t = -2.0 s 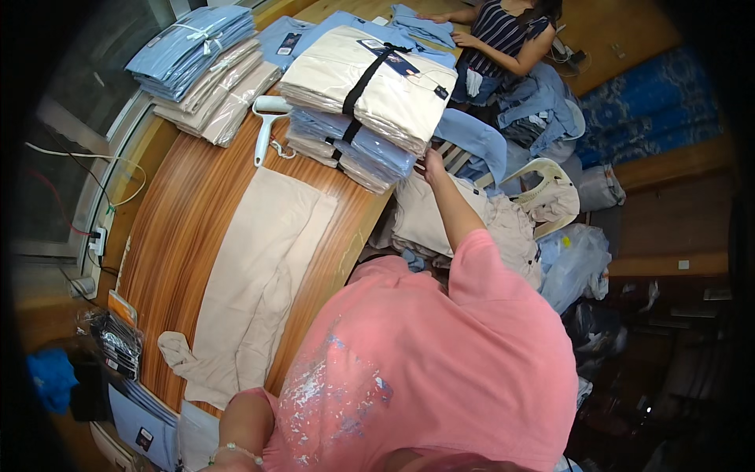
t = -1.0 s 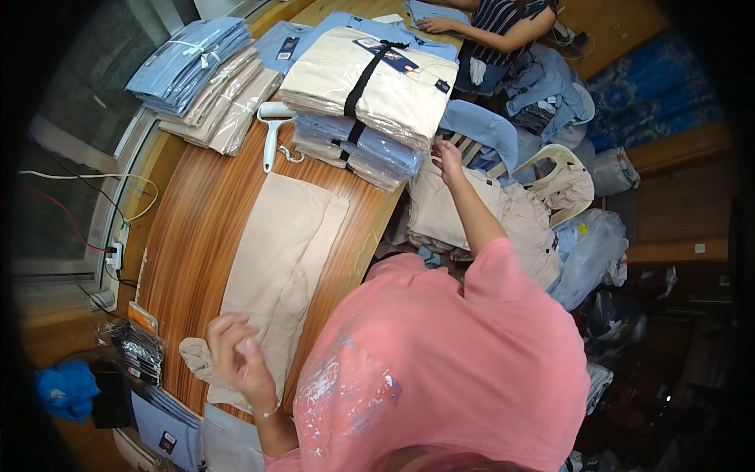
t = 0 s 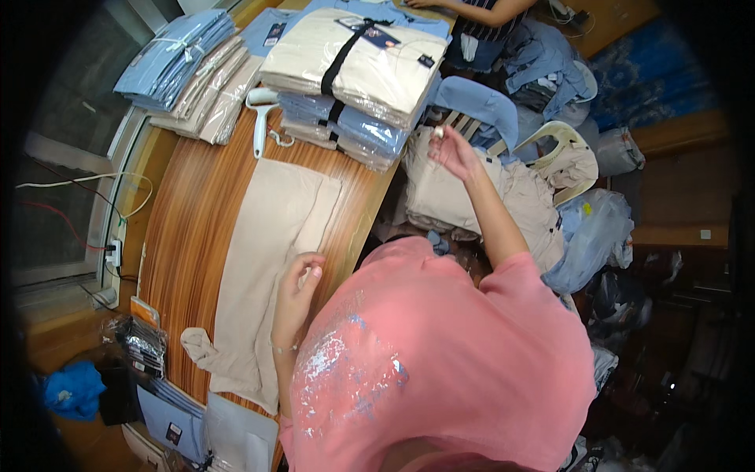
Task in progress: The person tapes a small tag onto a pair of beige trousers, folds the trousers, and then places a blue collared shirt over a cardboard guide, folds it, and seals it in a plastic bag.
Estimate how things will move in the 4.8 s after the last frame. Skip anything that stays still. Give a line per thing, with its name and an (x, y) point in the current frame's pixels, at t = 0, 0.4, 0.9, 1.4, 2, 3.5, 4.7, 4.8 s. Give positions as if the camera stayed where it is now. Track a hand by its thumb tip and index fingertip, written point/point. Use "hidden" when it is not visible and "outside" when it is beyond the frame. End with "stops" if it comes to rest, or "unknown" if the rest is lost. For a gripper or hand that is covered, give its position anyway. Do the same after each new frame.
small piece of tape: (439, 132) (420, 128) (423, 126) (415, 149) (387, 190) (363, 230) (392, 209) (393, 209)
left hand: (318, 269)/(323, 263) (308, 276)/(312, 269) (318, 270)/(322, 264) (329, 258)/(330, 252) (378, 194)/(374, 189) (341, 232)/(344, 234) (387, 204)/(391, 190) (396, 202)/(397, 186)
right hand: (444, 127)/(438, 131) (423, 119)/(423, 119) (426, 120)/(423, 122) (419, 144)/(420, 147) (392, 190)/(396, 187) (381, 229)/(385, 227) (407, 196)/(395, 189) (404, 202)/(392, 198)

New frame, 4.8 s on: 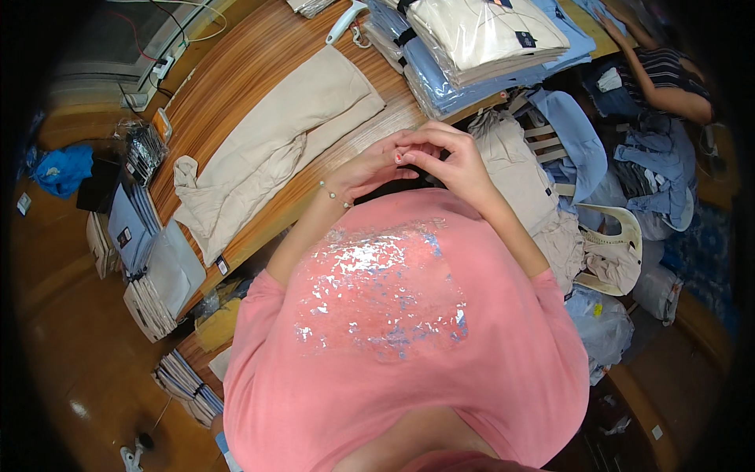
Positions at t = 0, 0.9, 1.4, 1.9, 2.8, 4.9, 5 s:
small piece of tape: (399, 156) (480, 124) (501, 96) (497, 100) stops
left hand: (405, 151)/(424, 140) (412, 155)/(425, 156) (385, 151)/(398, 155) (384, 154)/(397, 158) unknown
right hand: (411, 156)/(403, 145) (484, 128)/(485, 130) (503, 100)/(500, 101) (499, 97)/(500, 100) (500, 95)/(503, 94) (497, 99)/(500, 100) (497, 99)/(500, 100)

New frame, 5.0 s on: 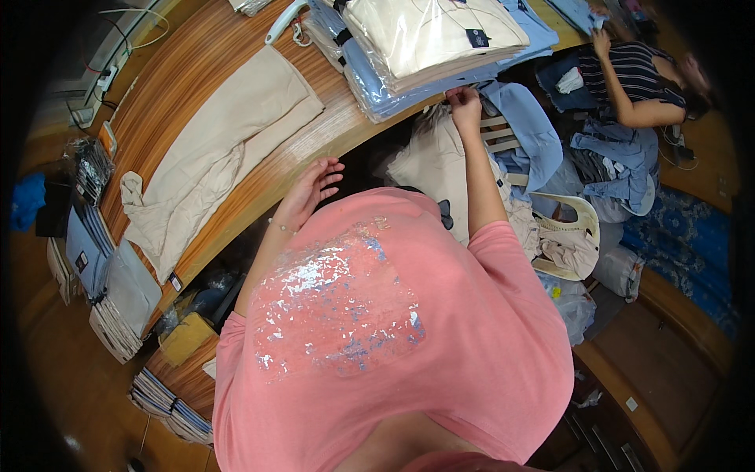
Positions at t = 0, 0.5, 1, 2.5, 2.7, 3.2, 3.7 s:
right hand: (447, 93)/(450, 94) (448, 90)/(449, 94) (448, 92)/(450, 94) (456, 115)/(450, 93) (453, 119)/(450, 91) (450, 122)/(450, 93) (455, 117)/(462, 93)

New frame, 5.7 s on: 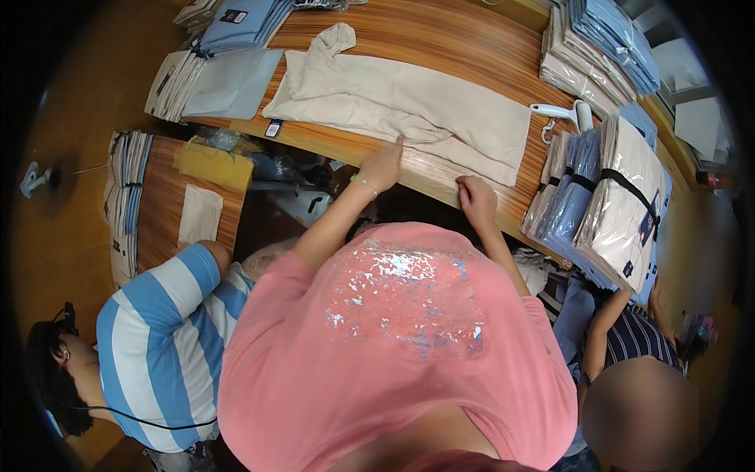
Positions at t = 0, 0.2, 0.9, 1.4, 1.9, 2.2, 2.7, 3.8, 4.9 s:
beige garment: (399, 109) (399, 109) (401, 106) (408, 81) (390, 84) stops
roll of tape: hidden hidden hidden hidden (600, 117) (585, 126) (618, 82) (474, 143) (456, 185)
left hand: (394, 165)/(398, 136) (393, 171)/(399, 141) (379, 160)/(390, 140) (385, 137)/(383, 135) (530, 116)/(534, 113) (603, 143)/(597, 138) (603, 72)/(597, 68) (466, 133)/(480, 117) (450, 164)/(450, 154)
right hand: (462, 186)/(461, 182) (459, 180)/(457, 169) (422, 158)/(425, 145) (425, 162)/(427, 151) (422, 170)/(426, 159) (416, 172)/(414, 157) (420, 165)/(421, 153) (472, 150)/(472, 128) (459, 158)/(453, 151)

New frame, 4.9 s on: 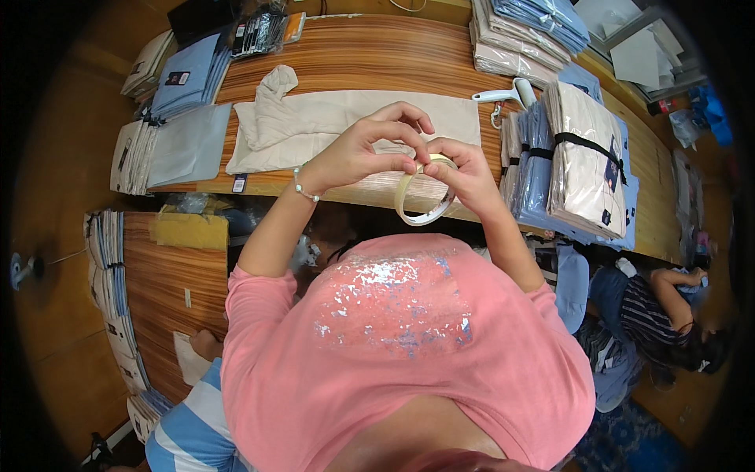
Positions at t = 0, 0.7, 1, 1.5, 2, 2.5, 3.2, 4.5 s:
roll of tape: (426, 191) (433, 192) (440, 180) (438, 180) (438, 175) (425, 177) (390, 178) (400, 172)
small scissors: (495, 117) (495, 117) (495, 117) (495, 117) (495, 117) (495, 117) (502, 112) (417, 157)
left hand: (415, 174)/(413, 165) (412, 165)/(420, 155) (421, 152)/(426, 140) (420, 141)/(426, 137) (420, 136)/(426, 137) (418, 142)/(415, 145) (381, 178)/(377, 164) (402, 170)/(405, 155)
right hand: (421, 166)/(415, 162) (427, 166)/(419, 163) (438, 152)/(428, 155) (437, 154)/(426, 158) (437, 151)/(427, 155) (426, 151)/(415, 155) (478, 113)/(488, 106) (414, 168)/(424, 153)

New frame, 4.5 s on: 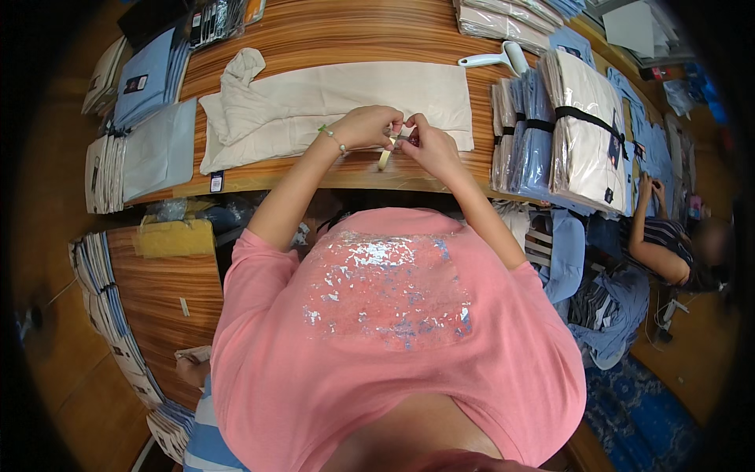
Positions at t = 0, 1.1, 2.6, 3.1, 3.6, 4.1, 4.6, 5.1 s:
beige garment: (330, 100) (330, 100) (333, 110) (312, 118) (296, 110) (305, 112) (325, 113) (336, 111)
roll of tape: (387, 151) (418, 23) stops
small scissors: (405, 133) (444, 36) (441, 46) stops
cardboard guide sheet: hidden hidden hidden hidden (205, 123) (141, 169) (157, 171) (157, 171)
left hand: (389, 148)/(390, 131) (337, 136)/(338, 143) (345, 139)/(329, 125) (256, 112)/(257, 115) (212, 129)/(202, 133) (103, 172)/(85, 185) (268, 118)/(274, 101) (257, 93)/(253, 87)
right hand: (402, 144)/(411, 127) (437, 47)/(440, 26) (369, 144)/(359, 138) (371, 143)/(362, 138) (374, 139)/(363, 115) (371, 140)/(361, 118) (427, 116)/(424, 104) (453, 66)/(452, 60)

